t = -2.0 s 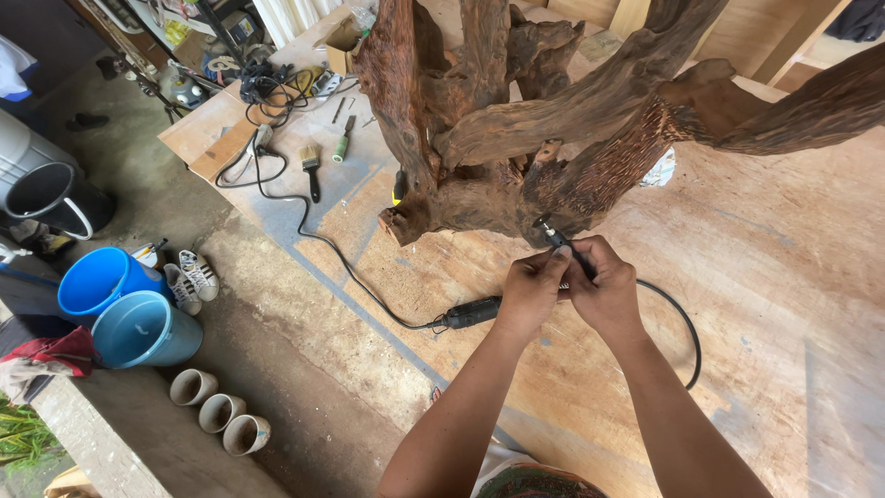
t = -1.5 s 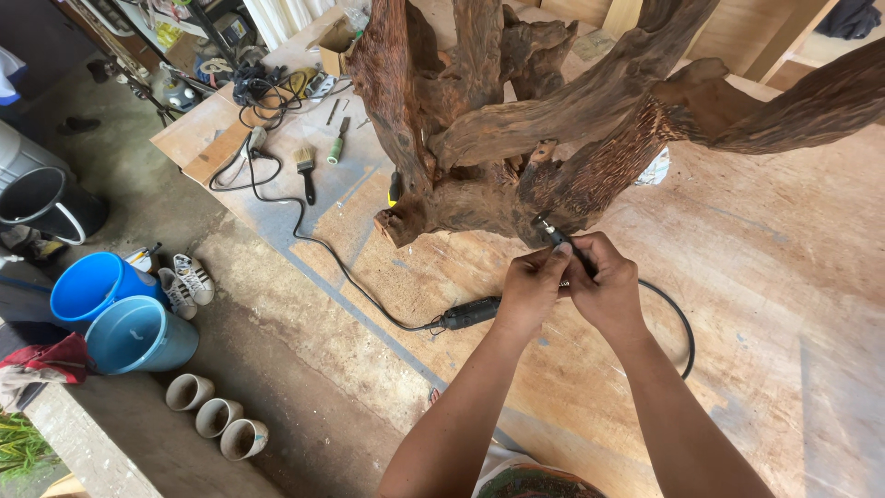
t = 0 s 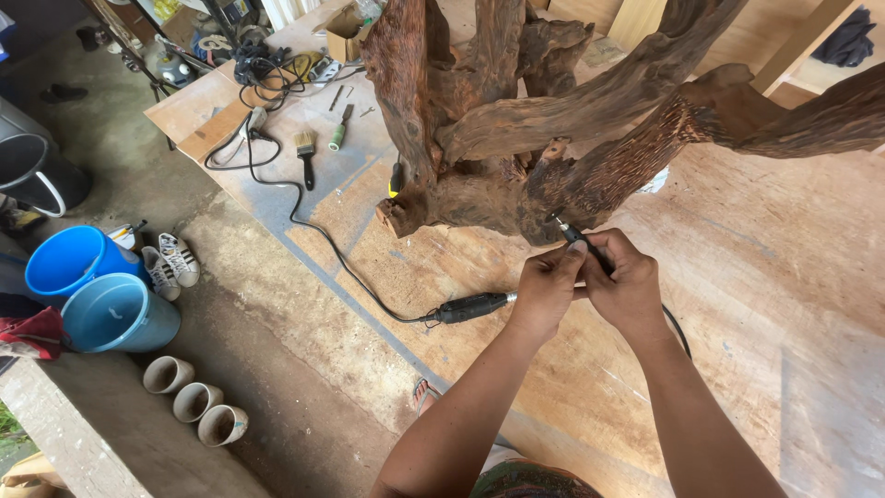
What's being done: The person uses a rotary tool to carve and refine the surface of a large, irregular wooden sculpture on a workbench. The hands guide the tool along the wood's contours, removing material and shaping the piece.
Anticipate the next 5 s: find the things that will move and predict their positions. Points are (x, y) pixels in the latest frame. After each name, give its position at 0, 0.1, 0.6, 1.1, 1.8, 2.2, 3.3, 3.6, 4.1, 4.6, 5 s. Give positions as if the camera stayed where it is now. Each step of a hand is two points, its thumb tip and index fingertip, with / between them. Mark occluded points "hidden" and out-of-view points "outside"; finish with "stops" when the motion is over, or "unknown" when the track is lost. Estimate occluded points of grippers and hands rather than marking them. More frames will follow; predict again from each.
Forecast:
black rotary tool handpiece with flexible shaft: (581, 242) (583, 241) (587, 242) (594, 240) (594, 239) (599, 241) (591, 245) (586, 246) (583, 245) (572, 245) (573, 241)
left hand: (584, 241)/(598, 255) (586, 240)/(599, 256) (591, 242)/(606, 261) (598, 238)/(613, 256) (598, 239)/(614, 251) (600, 238)/(616, 252) (594, 241)/(610, 260) (590, 244)/(605, 264) (590, 244)/(600, 256) (580, 245)/(585, 250) (578, 241)/(584, 242)
right hand: (587, 251)/(582, 247) (586, 250)/(582, 248) (596, 251)/(592, 248) (605, 249)/(600, 243) (608, 250)/(600, 241) (608, 252)/(602, 239) (598, 257)/(595, 246) (598, 257)/(591, 252) (593, 251)/(588, 251) (577, 252)/(573, 251) (575, 250)/(571, 249)

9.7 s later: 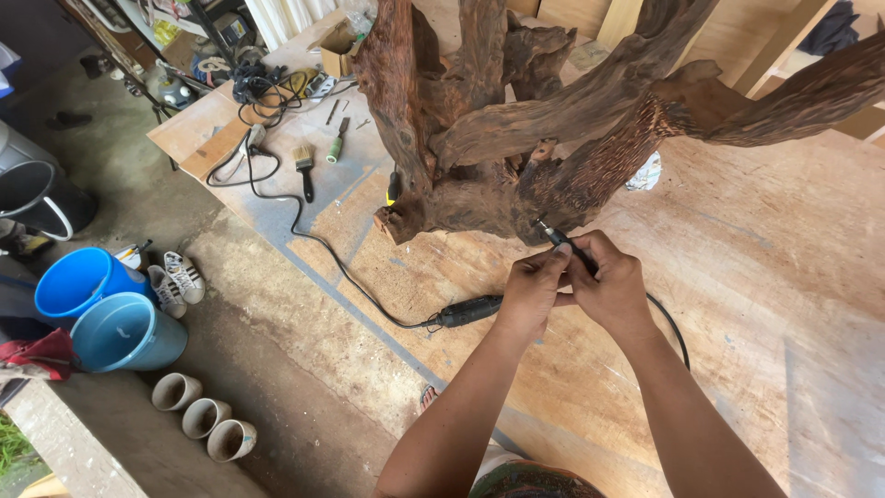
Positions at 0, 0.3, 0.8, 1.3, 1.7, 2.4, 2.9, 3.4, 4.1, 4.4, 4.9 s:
black rotary tool handpiece with flexible shaft: (564, 245) (572, 239) (575, 237) (579, 237) (579, 236) (579, 238) (582, 239) (579, 240) (586, 237) stops
left hand: (569, 245)/(582, 257) (576, 239)/(589, 255) (578, 238)/(590, 257) (584, 237)/(598, 254) (583, 234)/(595, 254) (582, 239)/(596, 256) (587, 238)/(603, 252) (583, 242)/(597, 252) (592, 237)/(609, 254) (594, 236)/(608, 258) (594, 238)/(610, 245)
right hand: (575, 257)/(570, 251) (585, 253)/(577, 246) (588, 253)/(581, 246) (592, 248)/(585, 244) (593, 249)/(586, 242) (589, 255)/(581, 247) (591, 248)/(584, 247) (587, 248)/(583, 247) (600, 246)/(595, 246) (605, 247)/(597, 243) (600, 247)/(595, 237)

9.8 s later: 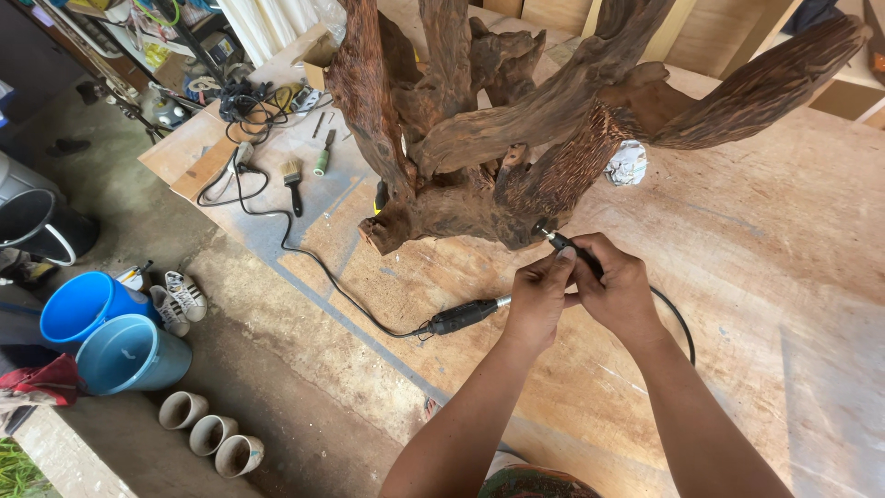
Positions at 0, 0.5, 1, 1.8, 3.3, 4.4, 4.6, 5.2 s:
right hand: (576, 259)/(566, 250) (570, 256)/(562, 249) (575, 256)/(566, 247) (582, 253)/(571, 242) (590, 252)/(580, 240) (595, 248)/(587, 235) stops

